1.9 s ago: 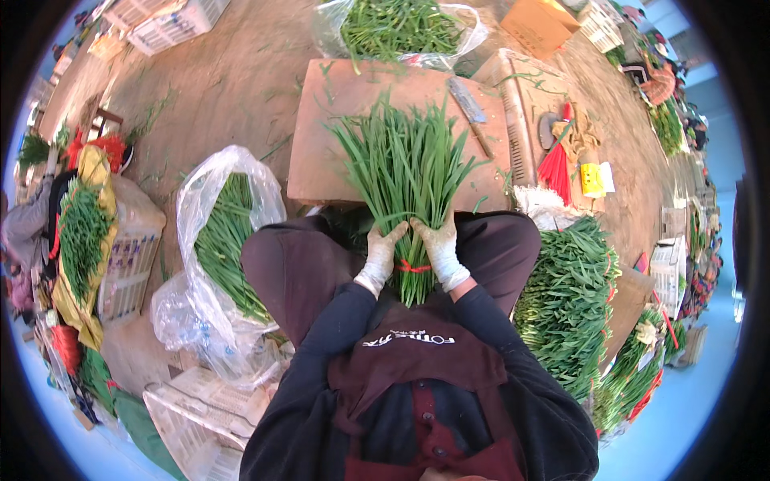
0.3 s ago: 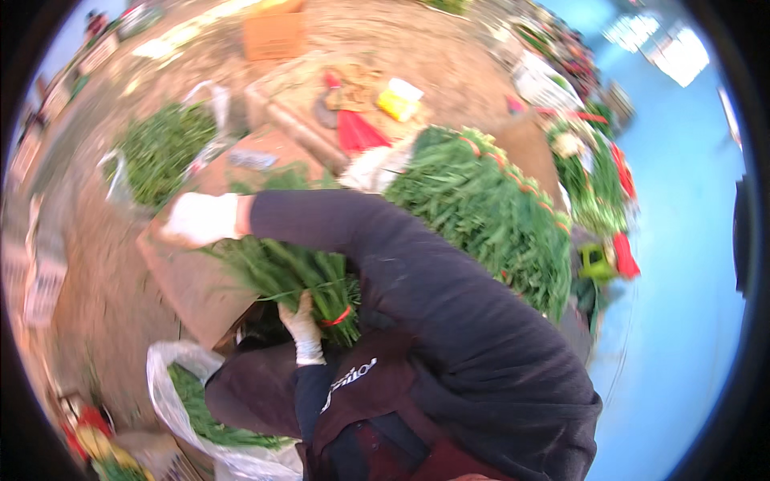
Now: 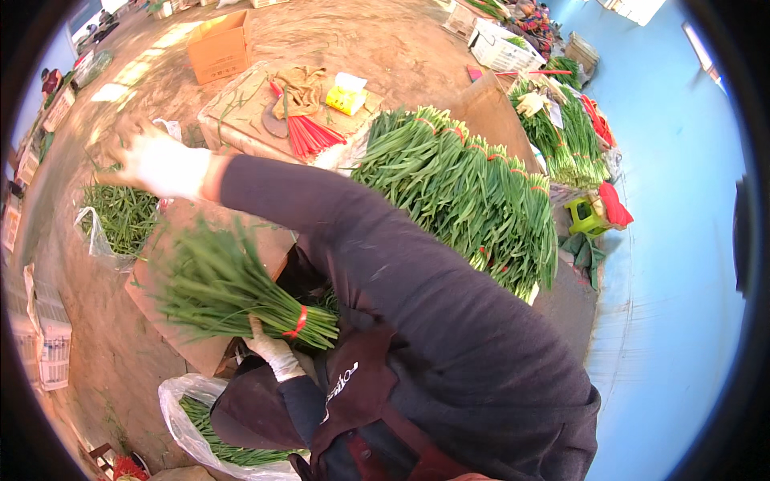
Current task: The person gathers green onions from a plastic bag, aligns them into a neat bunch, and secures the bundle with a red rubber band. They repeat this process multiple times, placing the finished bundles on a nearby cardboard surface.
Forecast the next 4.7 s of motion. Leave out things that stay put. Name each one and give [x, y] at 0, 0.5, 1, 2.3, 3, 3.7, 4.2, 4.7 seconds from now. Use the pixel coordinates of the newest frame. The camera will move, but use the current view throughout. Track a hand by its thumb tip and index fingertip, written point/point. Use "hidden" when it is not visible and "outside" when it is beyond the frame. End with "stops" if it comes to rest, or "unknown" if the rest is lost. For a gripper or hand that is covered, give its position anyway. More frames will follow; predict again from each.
green onion bundle tied with red band: [241, 295] [207, 275] [416, 98] [393, 163] [399, 156] [418, 152] [418, 143] [416, 144]
left hand: [251, 315]/[241, 309] [186, 307]/[203, 271] [334, 104]/[337, 105] [334, 164]/[347, 161] [365, 165]/[348, 148] [393, 197]/[379, 159] [416, 182]/[401, 136] [410, 183]/[399, 140]
right hand: [139, 186]/[114, 183] [252, 311]/[224, 328] [436, 74]/[428, 43] [410, 176]/[388, 147] [406, 182]/[389, 151] [382, 149]/[385, 149] [451, 108]/[452, 96] [496, 90]/[493, 92]

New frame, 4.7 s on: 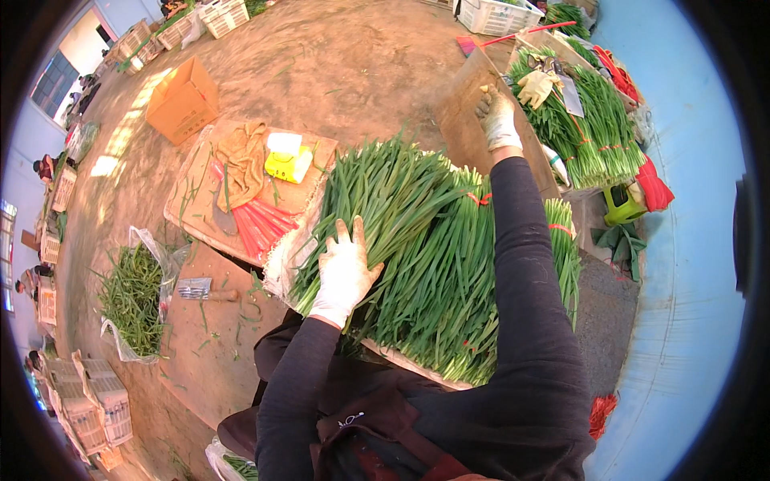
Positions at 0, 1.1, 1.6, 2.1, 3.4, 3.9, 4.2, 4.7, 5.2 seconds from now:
green onion bundle tied with red band: [373, 216] [290, 297] [290, 297] [290, 297] [290, 297] [290, 297] [290, 297] hidden hidden
red tie band: hidden hidden hidden hidden [263, 406] [209, 370] [219, 339] [214, 346] [214, 346]
left hand: [375, 267]/[351, 216] [272, 391]/[264, 386] [285, 371]/[278, 363] [288, 355]/[283, 349] [291, 422]/[302, 424] [237, 374]/[243, 373] [249, 342]/[259, 339] outside [320, 474]/[329, 471]
right hand: [483, 87]/[479, 91] [271, 186]/[277, 181] [311, 163]/[314, 158] [304, 153]/[309, 146] [234, 356]/[228, 353] [271, 385]/[261, 389] [241, 326]/[230, 319] [250, 465]/[249, 458] [315, 463]/[304, 448]

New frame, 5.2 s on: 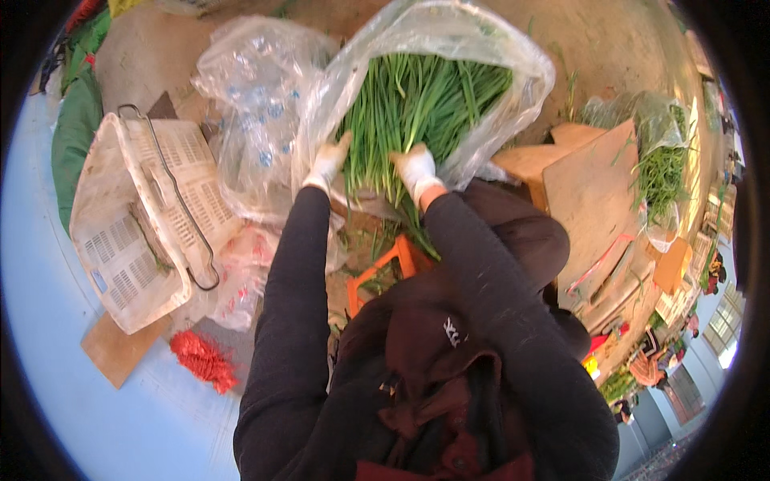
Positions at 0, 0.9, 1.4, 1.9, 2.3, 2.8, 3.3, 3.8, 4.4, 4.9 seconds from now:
loose bunch of green onions: hidden hidden hidden [378, 130] [387, 123] [397, 137] [357, 123] [352, 136] [302, 221] [686, 221]
single green onion stalk: [415, 226] [409, 206] [508, 143] [423, 76] hidden hidden hidden hidden hidden hidden
left hand: [352, 128]/[338, 125] [382, 154]/[341, 131] [367, 149]/[345, 131] [372, 151]/[356, 137] [409, 159]/[364, 142] [361, 135]/[354, 145] [363, 160]/[379, 150] [348, 164]/[357, 164] [328, 279]/[345, 249] [644, 264]/[645, 220]
right hand: [387, 152]/[414, 149] [408, 218]/[411, 216] [517, 131]/[499, 141] [402, 133]/[433, 138] [399, 132]/[405, 134] [418, 131]/[417, 135] [372, 172]/[390, 142] [367, 125]/[405, 117] [330, 281]/[349, 223] [671, 294]/[685, 242]

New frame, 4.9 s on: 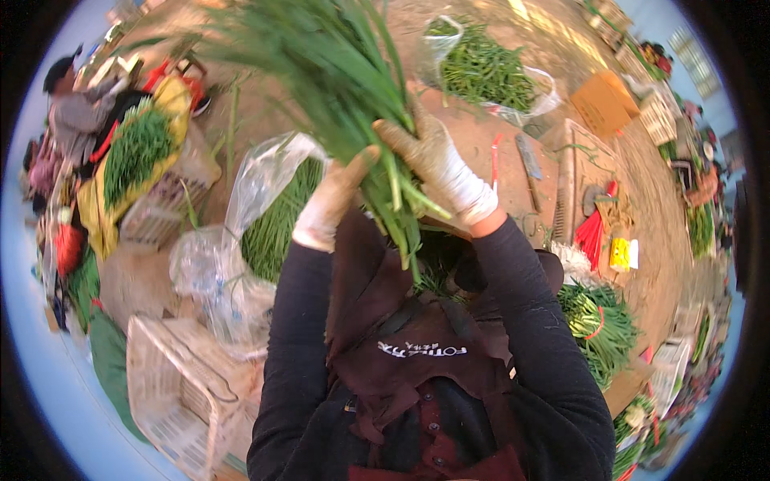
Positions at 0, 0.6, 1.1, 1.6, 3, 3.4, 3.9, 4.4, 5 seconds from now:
loose bunch of green onions: [343, 102] [428, 158] [432, 163] [423, 172] [469, 120] [434, 115] [425, 123] [397, 115] [400, 51]
left hand: [366, 153]/[370, 134] [433, 185]/[424, 186] [428, 180]/[411, 178] [397, 151]/[377, 162] [477, 153]/[470, 114] [451, 102]/[445, 84] [436, 99]/[429, 81] [389, 35]/[391, 36] outside
right hand: [385, 131]/[385, 97] [439, 178]/[436, 175] [436, 183]/[446, 195] [457, 138]/[463, 155] [452, 146]/[459, 113] [418, 161]/[451, 118] [470, 237]/[476, 221] [423, 223]/[447, 163] [394, 271]/[404, 234]

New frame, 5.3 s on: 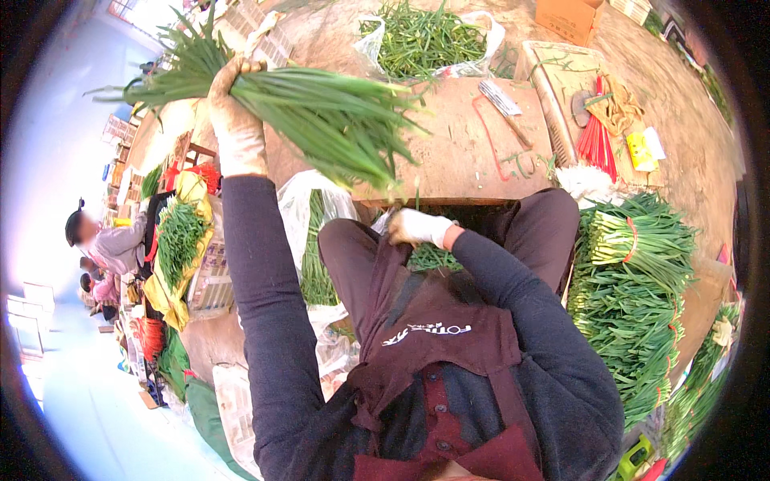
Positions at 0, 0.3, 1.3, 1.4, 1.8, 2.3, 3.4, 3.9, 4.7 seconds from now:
loose bunch of green onions: [295, 106] [323, 120] [335, 257] [336, 252] [346, 256] [339, 257] [341, 257] [325, 283] [329, 286]
left hand: [233, 60]/[240, 63] [226, 94]/[230, 90] [282, 233]/[284, 219] [278, 225]/[282, 212] [275, 228]/[283, 222] [285, 250]/[293, 243] [280, 243]/[281, 239] [255, 278]/[252, 269] [259, 282]/[256, 272]
right hand: [380, 244]/[381, 241] [340, 218]/[321, 195] [377, 226]/[359, 197] [359, 224]/[336, 197] [394, 287]/[387, 271] [455, 268]/[459, 273] [402, 240]/[405, 231] [443, 227]/[441, 230] [391, 254]/[384, 238]

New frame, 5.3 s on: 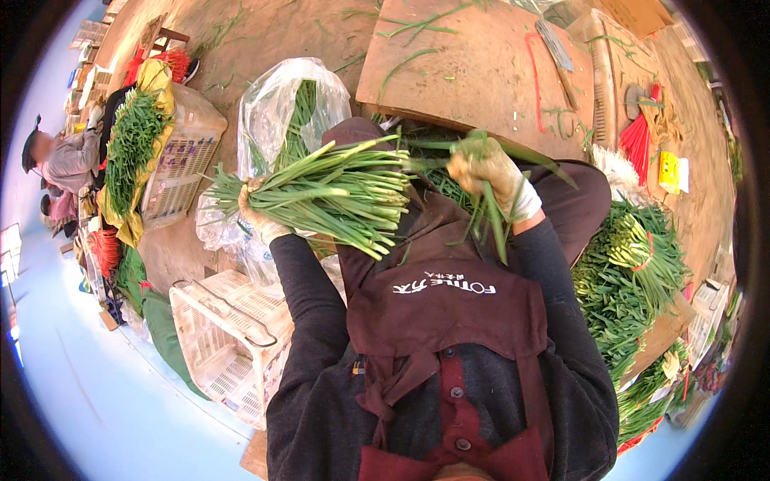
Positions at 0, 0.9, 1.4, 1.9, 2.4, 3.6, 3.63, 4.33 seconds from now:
loose bunch of green onions: [319, 195] [335, 170] [338, 164] [347, 157] [335, 140] stops
left hand: [242, 189]/[246, 183] [265, 155]/[271, 154] [273, 133]/[280, 133] [275, 134]/[278, 135] [262, 119]/[259, 121] [259, 119]/[257, 124] [260, 119]/[258, 124] [264, 138]/[273, 135]
right hand: [442, 162]/[435, 160] [397, 175]/[373, 166] [408, 201]/[401, 195] [423, 189]/[433, 173] [393, 147]/[389, 129] [444, 199]/[427, 192] [437, 190]/[419, 181] [406, 139]/[405, 130]

